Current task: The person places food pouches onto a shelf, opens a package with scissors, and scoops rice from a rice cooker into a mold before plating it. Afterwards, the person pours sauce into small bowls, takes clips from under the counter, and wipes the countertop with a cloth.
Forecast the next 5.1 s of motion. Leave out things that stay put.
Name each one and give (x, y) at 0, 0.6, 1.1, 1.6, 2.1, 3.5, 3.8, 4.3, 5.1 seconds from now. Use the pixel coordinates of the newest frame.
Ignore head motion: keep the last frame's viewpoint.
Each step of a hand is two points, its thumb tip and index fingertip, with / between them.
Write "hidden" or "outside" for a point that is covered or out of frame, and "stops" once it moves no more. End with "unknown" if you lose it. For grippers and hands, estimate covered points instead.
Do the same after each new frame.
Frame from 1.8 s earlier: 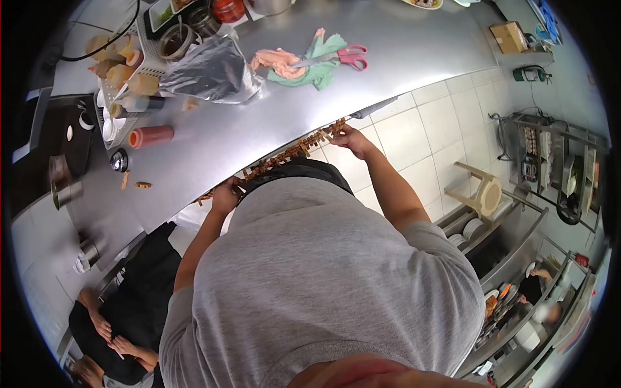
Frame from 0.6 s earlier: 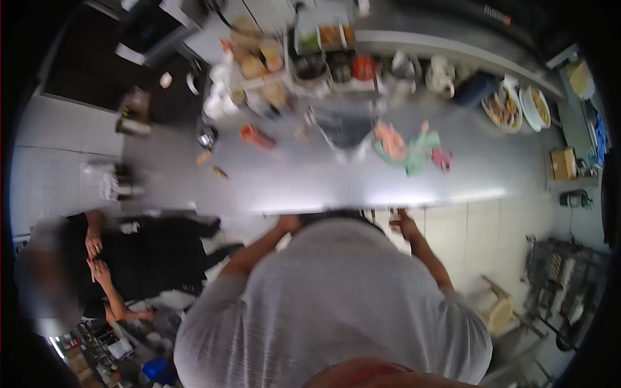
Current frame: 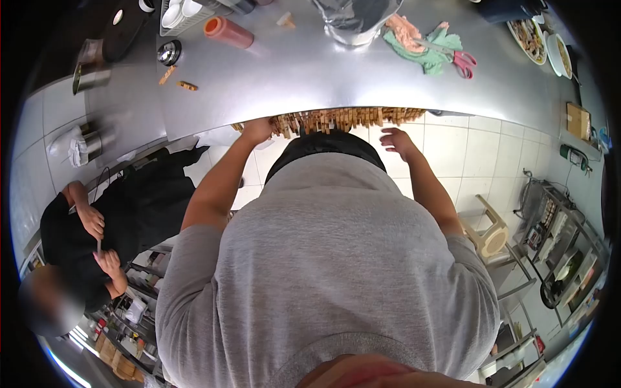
silver foil food pouch: (353, 17) (353, 17) (353, 17) (353, 17) (353, 17) (353, 17) (353, 17) (353, 17) (601, 174)
string of wooden clothespins: (335, 119) (339, 113) (335, 106) (338, 106) (335, 112) (345, 105) (345, 105) (345, 105) hidden
wooden clothespin: hidden hidden hidden hidden (381, 112) (354, 47) hidden hidden hidden
left hand: (270, 123)/(273, 113) (268, 129)/(276, 125) (268, 128)/(278, 118) (245, 128)/(254, 115) (239, 134)/(251, 126) (256, 99)/(260, 84) (290, 90)/(296, 73) (337, 9)/(331, 13) unknown
right hand: (385, 138)/(381, 132) (297, 145)/(302, 130) (299, 145)/(305, 138) (337, 135)/(347, 125) (377, 129)/(393, 118) (379, 66)/(383, 61) outside (441, 118)/(455, 68) (584, 190)/(585, 189)

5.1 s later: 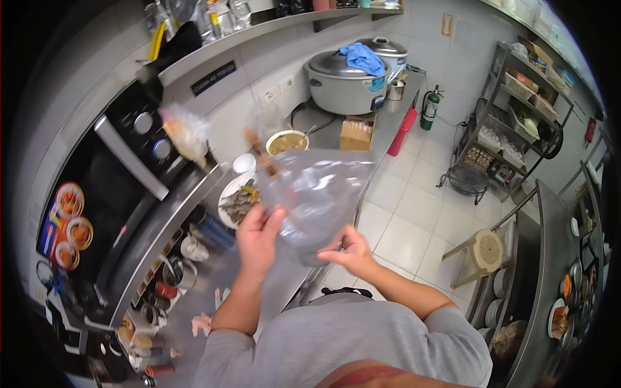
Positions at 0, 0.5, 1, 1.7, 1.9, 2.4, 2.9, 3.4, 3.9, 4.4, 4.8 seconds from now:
silver foil food pouch: (312, 202) (361, 51) outside hidden hidden hidden (393, 4) (393, 4) (393, 4) (393, 4) hidden
blue cloth: (363, 58) (363, 58) (363, 58) (363, 58) (363, 58) (363, 58) (358, 58) (411, 52) (399, 57) (349, 64) (340, 85)
left hand: (281, 216)/(277, 200) (397, 72)/(365, 60) outside (339, 2)/outside (375, 37)/(372, 33) (348, 55)/(344, 54) (360, 49)/(355, 50) (428, 16)/(423, 15) (412, 17)/(412, 16) (330, 35)/(324, 32) (332, 67)/(326, 71)
right hand: (320, 254)/(330, 242) (387, 104)/(394, 77) (394, 85)/(389, 71) (395, 57)/(391, 52) (402, 42)/(400, 39) (391, 34)/(390, 32) (376, 36)/(369, 30) (415, 47)/(409, 51) (415, 43)/(403, 47) (354, 34)/(348, 31) (375, 41)/(371, 38)

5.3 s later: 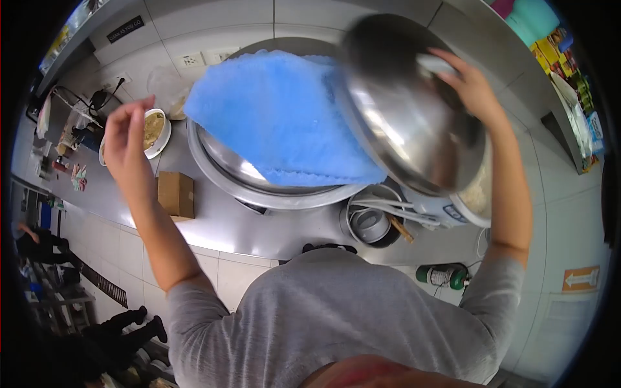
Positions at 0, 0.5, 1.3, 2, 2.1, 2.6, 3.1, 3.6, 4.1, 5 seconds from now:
steel rice cooker lid with white handle: (412, 102) (302, 110) (279, 86) stops
plain white rice paddle: (378, 203) (378, 203) (401, 191) (383, 199) (386, 196) (404, 198) (411, 183) (411, 182) (388, 193) (470, 141)
white rice paddle with black logo: (400, 214) (400, 214) (411, 210) (422, 206) (422, 206) (415, 214) (410, 201) (405, 201) (405, 223) (405, 223)
left hand: (140, 110)/(142, 105) (210, 239)/(211, 227) (373, 223)/(381, 206) (371, 223)/(365, 221) (365, 219)/(361, 214) (364, 213)/(365, 199) (371, 212)/(372, 206) (371, 219)/(370, 213) (388, 230)/(383, 224) (375, 230)/(375, 225)
right hand: (442, 73)/(433, 51) (348, 99)/(349, 75) (415, 208)/(415, 202) (404, 213)/(407, 207) (405, 212)/(409, 206) (416, 209)/(422, 206) (418, 199)/(423, 198) (415, 201)/(422, 197) (402, 219)/(405, 207) (480, 146)/(481, 145)

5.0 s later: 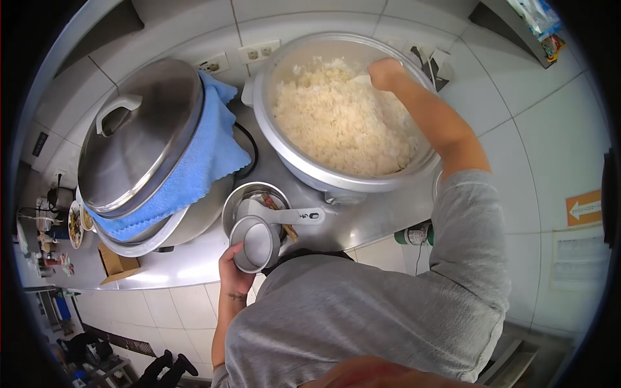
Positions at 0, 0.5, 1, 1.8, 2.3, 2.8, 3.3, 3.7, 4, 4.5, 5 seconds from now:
plain white rice paddle: (362, 80) (385, 76) (374, 92) (342, 121) hidden hidden hidden (356, 84) (351, 81) (353, 89) (368, 74)
small metal rice mold cup: (253, 243) (245, 229) (238, 228) (231, 167) (330, 93) (288, 103) (259, 128) (321, 114) (319, 103) stops
left hand: (238, 242)/(249, 232) (218, 222)/(241, 211) (210, 222)/(239, 203) (180, 173)/(221, 145) (298, 73)/(326, 78) (256, 98)/(288, 76) (204, 124)/(249, 97) (299, 87)/(310, 90) (292, 80)/(313, 83) (283, 85)/(312, 81) (288, 86)/(316, 76)
right hand: (377, 79)/(380, 77) (398, 79)/(401, 79) (390, 96)/(390, 96) (352, 127)/(349, 126) (391, 102)/(378, 78) (383, 90)/(382, 91) (363, 126)/(367, 125) (383, 106)/(373, 94) (387, 113)/(370, 85) (384, 116)/(370, 90) (383, 122)/(374, 97)

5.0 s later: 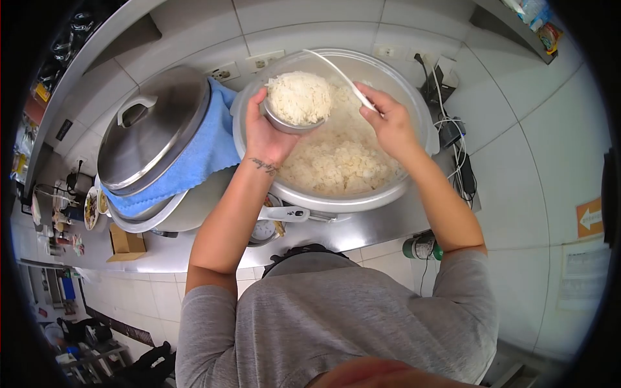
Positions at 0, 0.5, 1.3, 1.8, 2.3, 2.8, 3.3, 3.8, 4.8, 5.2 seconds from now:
steel rice cooker lid with white handle: (152, 128) (152, 128) (152, 128) (152, 128) (152, 128) (152, 128) (152, 128) (152, 128) (299, 72) (333, 84)
plain white rice paddle: (340, 75) (312, 94) (312, 86) (328, 98) (396, 100) (320, 226) (339, 181) (246, 210) stops
small metal rice mold cup: (296, 104) (301, 108) (305, 75) (305, 67) (284, 72) (191, 178) (174, 254) (153, 272) (181, 277) (201, 287)
left hand: (265, 88)/(296, 80) (278, 82)/(298, 77) (295, 53)/(305, 55) (289, 47)/(305, 46) (265, 50)/(279, 52) (153, 168)/(196, 149) (145, 243)/(177, 231) (131, 266)/(151, 254) (164, 283)/(175, 263) (181, 294)/(191, 274)
right hand: (358, 119)/(346, 95) (343, 124)/(328, 109) (342, 119)/(328, 105) (363, 128)/(350, 116) (413, 153)/(412, 135) (330, 239)/(337, 232) (331, 193)/(337, 195) (247, 214)/(242, 193) (283, 34)/(273, 24) (328, 56)/(323, 45)

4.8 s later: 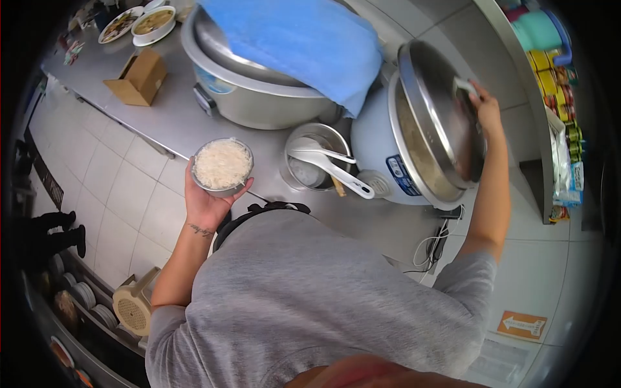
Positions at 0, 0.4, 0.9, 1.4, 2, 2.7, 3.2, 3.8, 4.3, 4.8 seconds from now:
steel rice cooker lid with white handle: (444, 112) (437, 129) (328, 278) hidden hidden hidden hidden hidden hidden hidden
small metal rice mold cup: (222, 166) (245, 193) (132, 307) (117, 383) (102, 383) (99, 382) (101, 383) (88, 374) (90, 372) hidden
round white plate: hidden hidden hidden hidden hidden hidden (66, 320) (87, 368) (85, 377) (85, 377)
left hand: (193, 158)/(225, 145) (211, 186)/(242, 171) (120, 319)/(120, 297) outside/(112, 381) outside/(97, 379) outside/(97, 378) outside/(95, 378) (86, 371)/(84, 374) (91, 368)/(89, 370) unknown
right hand: (468, 93)/(468, 80) (457, 117)/(459, 108) (140, 164)/(133, 142) (95, 321)/(96, 318) (103, 303)/(104, 299) (95, 294)/(97, 290) (54, 309)/(57, 303) (74, 352)/(73, 346) (80, 370)/(79, 371) (87, 372)/(86, 374)

